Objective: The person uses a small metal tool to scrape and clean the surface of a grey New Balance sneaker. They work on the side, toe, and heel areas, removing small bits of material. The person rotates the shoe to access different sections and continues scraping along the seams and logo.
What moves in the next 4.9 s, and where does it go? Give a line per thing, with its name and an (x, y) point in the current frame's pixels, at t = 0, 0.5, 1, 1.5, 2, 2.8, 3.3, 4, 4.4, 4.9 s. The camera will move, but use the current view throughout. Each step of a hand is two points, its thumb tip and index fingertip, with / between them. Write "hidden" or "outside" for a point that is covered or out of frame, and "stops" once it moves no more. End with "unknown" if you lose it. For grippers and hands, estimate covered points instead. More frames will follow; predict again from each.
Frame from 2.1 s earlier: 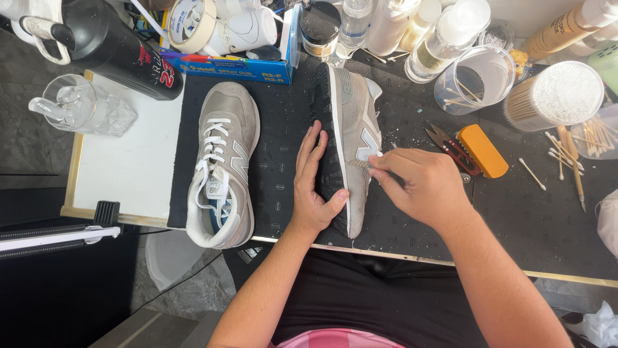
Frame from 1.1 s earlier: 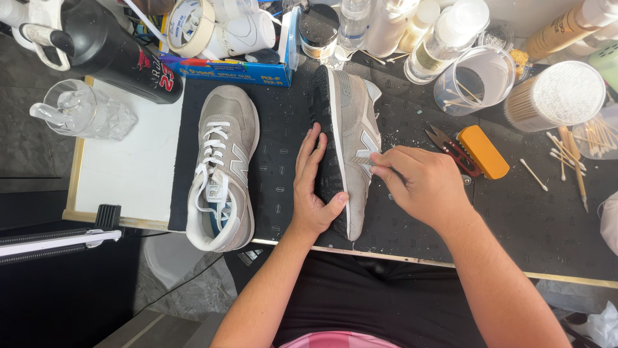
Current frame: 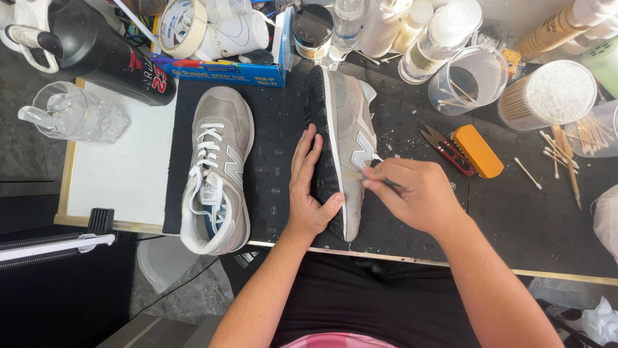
grey New Balance sneaker: (342, 150) (342, 150) (343, 153) (341, 155) (336, 157) (345, 155) (363, 174) (353, 174) stops
slim metal utility knife: (389, 183) (389, 209) (404, 226) (417, 210) (430, 219) (435, 217) (453, 215) (460, 206) (460, 197) (454, 202)
left hand: (344, 195)/(320, 137) (342, 193)/(319, 137) (329, 191)/(313, 151) (330, 232)/(333, 222) (329, 225)/(325, 222) (347, 211)/(355, 192) (389, 216)/(385, 219) (412, 228)/(419, 163) (419, 219)/(416, 166) (421, 218)/(415, 167)
right hand: (367, 185)/(368, 175) (368, 211)/(369, 202) (387, 226)/(390, 217) (414, 211)/(410, 188) (427, 211)/(426, 189) (432, 201)/(432, 193) (448, 198)/(437, 189) (451, 203)/(450, 192) (440, 191)/(444, 185) (436, 193)/(444, 190)

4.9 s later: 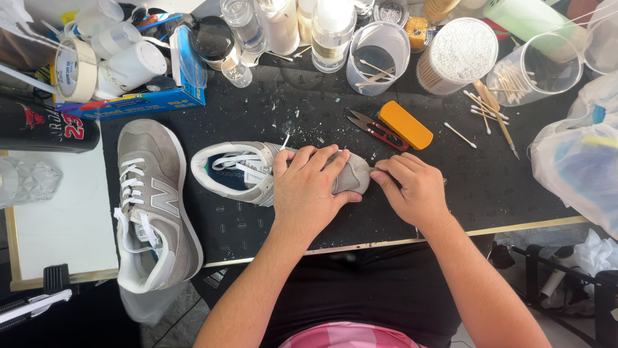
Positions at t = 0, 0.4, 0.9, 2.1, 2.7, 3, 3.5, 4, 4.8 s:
grey New Balance sneaker: (281, 174) (280, 174) (284, 186) stops
slim metal utility knife: (391, 177) (389, 178) (385, 176) (379, 178) (383, 172) (381, 171) (381, 165) (372, 166) (375, 166)
left hand: (361, 202)/(343, 153) (363, 200)/(343, 155) (363, 174)/(329, 137) (353, 191)/(328, 143) (353, 193)/(326, 141) stops
right hand: (372, 173)/(379, 168) (371, 175)/(380, 170) (374, 170)/(374, 159) (369, 172)/(371, 161) (373, 164)/(374, 153) (371, 163)/(371, 151) stops

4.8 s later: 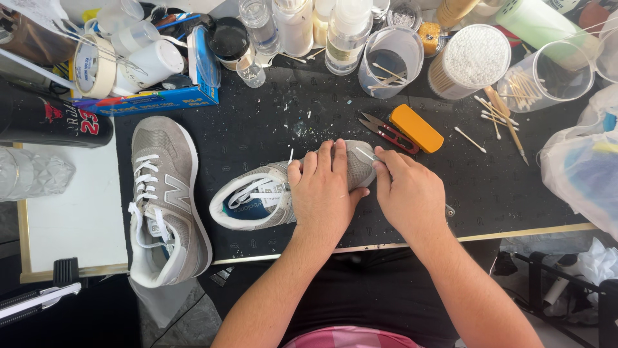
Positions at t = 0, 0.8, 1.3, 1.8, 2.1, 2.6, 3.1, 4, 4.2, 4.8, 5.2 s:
grey New Balance sneaker: (293, 186) (281, 173) (281, 172) (282, 171) (283, 170) (283, 170) (284, 169) (282, 178) (285, 184) (299, 185) (302, 177)
slim metal utility knife: (384, 167) (395, 176) (391, 180) (389, 182) (392, 179) (392, 179) (394, 177) (386, 166) (397, 168) (407, 166) (413, 163)
left hand: (365, 197)/(337, 141) (354, 198)/(338, 134) (355, 200)/(338, 138) (357, 200)/(340, 137) (357, 198)/(340, 137) (357, 199)/(339, 139) (358, 197)/(339, 137) (304, 202)/(311, 139) (307, 213)/(311, 158) (327, 201)/(321, 139) (334, 201)/(332, 144)
right hand: (377, 164)/(377, 152) (386, 175)/(385, 161) (377, 172)/(382, 167) (372, 172)/(378, 164) (375, 169)/(381, 165) (376, 169)/(382, 165) (379, 166)/(385, 161) (379, 165)/(379, 155) (392, 167)/(392, 155) (390, 161)/(393, 147) (394, 157)/(398, 145)

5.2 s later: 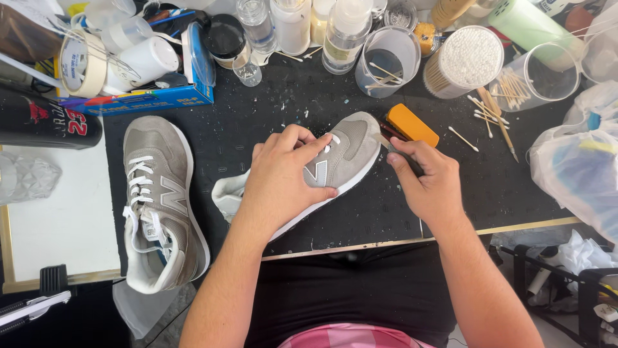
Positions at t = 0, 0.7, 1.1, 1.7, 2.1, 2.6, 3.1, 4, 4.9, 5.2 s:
slim metal utility knife: (409, 162) (401, 162) (390, 182) (388, 188) (375, 200) (400, 171) (374, 197) (366, 207) (366, 206) (372, 202)
right hand: (391, 157)/(394, 145) (388, 155)/(392, 146) (375, 169)/(378, 165) (378, 178)/(382, 175) (360, 191)/(363, 183) (388, 162)/(393, 158) (362, 188)/(364, 180) (352, 198)/(355, 193) (354, 195)/(355, 189) (357, 191)/(358, 185)

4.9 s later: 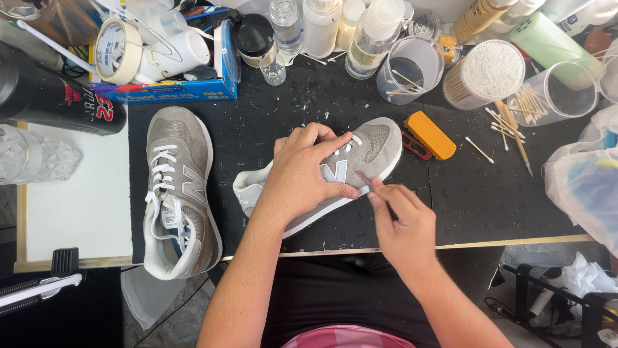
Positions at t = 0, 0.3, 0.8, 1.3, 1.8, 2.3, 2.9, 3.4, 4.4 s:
slim metal utility knife: (386, 204) (392, 201) (387, 203) (387, 206) (380, 206) (388, 198) (398, 197) (379, 211) (359, 218)
left hand: (357, 205)/(350, 139) (356, 208)/(350, 142) (358, 207)/(350, 140) (344, 164)/(348, 141) (346, 165)/(350, 145) (348, 164)/(347, 147) (347, 165)/(343, 148) (346, 162)/(343, 148) (341, 154)/(340, 142)
right hand: (375, 193)/(376, 187) (378, 189)/(379, 183) (373, 194)/(375, 191) (373, 196)/(377, 192) (371, 200)/(373, 197) (374, 195)/(379, 192) (383, 190)/(386, 182) (363, 203)/(369, 194) (353, 203)/(364, 192)

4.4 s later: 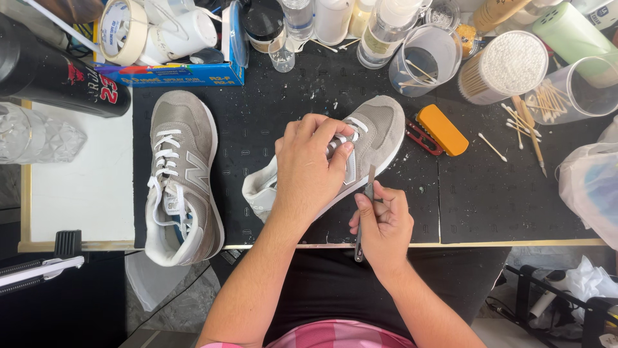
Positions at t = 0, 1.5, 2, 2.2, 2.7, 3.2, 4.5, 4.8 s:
grey New Balance sneaker: (326, 161) (334, 169) (338, 178) (335, 175) (333, 169) (330, 179) (327, 153) (325, 150)
slim metal utility knife: (365, 215) (406, 204) (404, 202) (402, 201) (405, 198) (421, 197) (358, 174) (357, 169)
left hand: (349, 148)/(350, 135) (366, 159)/(366, 149) (326, 191)/(317, 175) (341, 213)/(320, 181) (335, 194)/(331, 165) (281, 201)/(280, 190) (326, 175)/(311, 168) (324, 172)/(312, 165)
right hand: (359, 200)/(371, 188) (407, 188)/(419, 178) (407, 186)/(416, 174) (404, 186)/(414, 172) (405, 185)/(415, 171) (426, 183)/(437, 172) (342, 168)/(344, 153) (342, 163)/(343, 148)

